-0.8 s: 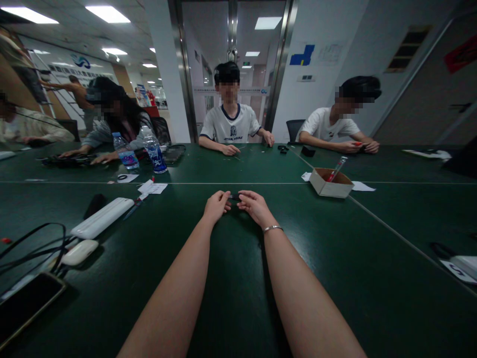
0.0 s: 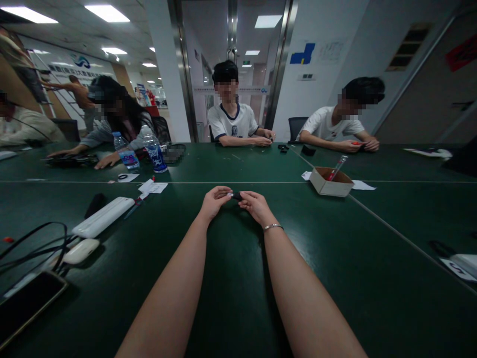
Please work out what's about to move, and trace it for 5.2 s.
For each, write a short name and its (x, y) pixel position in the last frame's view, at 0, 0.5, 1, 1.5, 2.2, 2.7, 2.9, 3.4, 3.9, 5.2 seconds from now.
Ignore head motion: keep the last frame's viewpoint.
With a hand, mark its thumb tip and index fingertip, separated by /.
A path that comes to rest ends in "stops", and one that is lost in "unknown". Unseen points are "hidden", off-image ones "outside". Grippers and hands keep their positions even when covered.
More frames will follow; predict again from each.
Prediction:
left hand: (233, 196)/(230, 191) (231, 192)/(229, 199) (226, 190)/(226, 204) (224, 188)/(225, 203) (234, 196)/(230, 194) (233, 193)/(231, 197) (232, 194)/(231, 195) (231, 195)/(231, 192) (232, 196)/(232, 192) (231, 199)/(232, 193)

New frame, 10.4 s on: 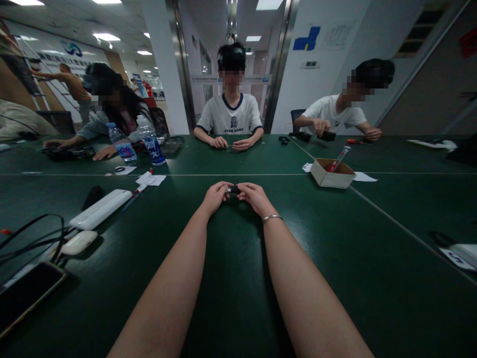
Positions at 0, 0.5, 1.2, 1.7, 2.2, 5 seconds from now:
small black part with silver metal tip: (233, 189) (234, 190) (234, 189) (230, 194) (252, 215) hidden
left hand: (227, 186)/(233, 187) (228, 187)/(233, 186) (228, 186)/(229, 188) (229, 189)/(229, 190) (254, 218)/(249, 215) unknown
right hand: (235, 186)/(237, 186) (235, 186)/(237, 186) (235, 186)/(237, 186) (230, 198)/(230, 194) (249, 223)/(248, 223) unknown

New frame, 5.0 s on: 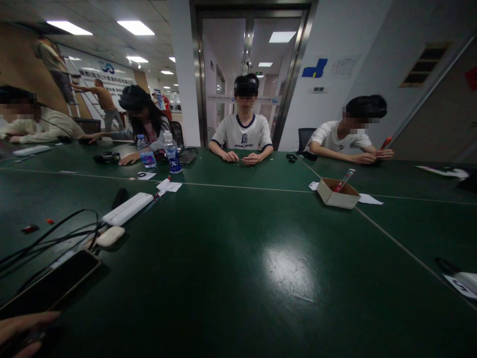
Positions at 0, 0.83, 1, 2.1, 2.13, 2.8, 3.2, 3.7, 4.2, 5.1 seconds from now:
small black part with silver metal tip: hidden (202, 240) (237, 220) (249, 198) stops

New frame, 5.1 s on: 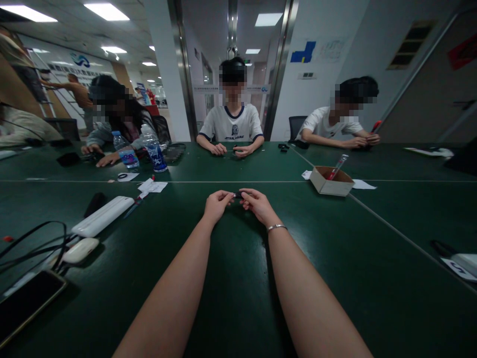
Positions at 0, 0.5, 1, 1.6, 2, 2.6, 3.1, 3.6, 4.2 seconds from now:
left hand: (236, 193)/(233, 196) (233, 191)/(231, 201) (229, 189)/(228, 206) (235, 194)/(232, 199) (234, 195)/(232, 191) stops

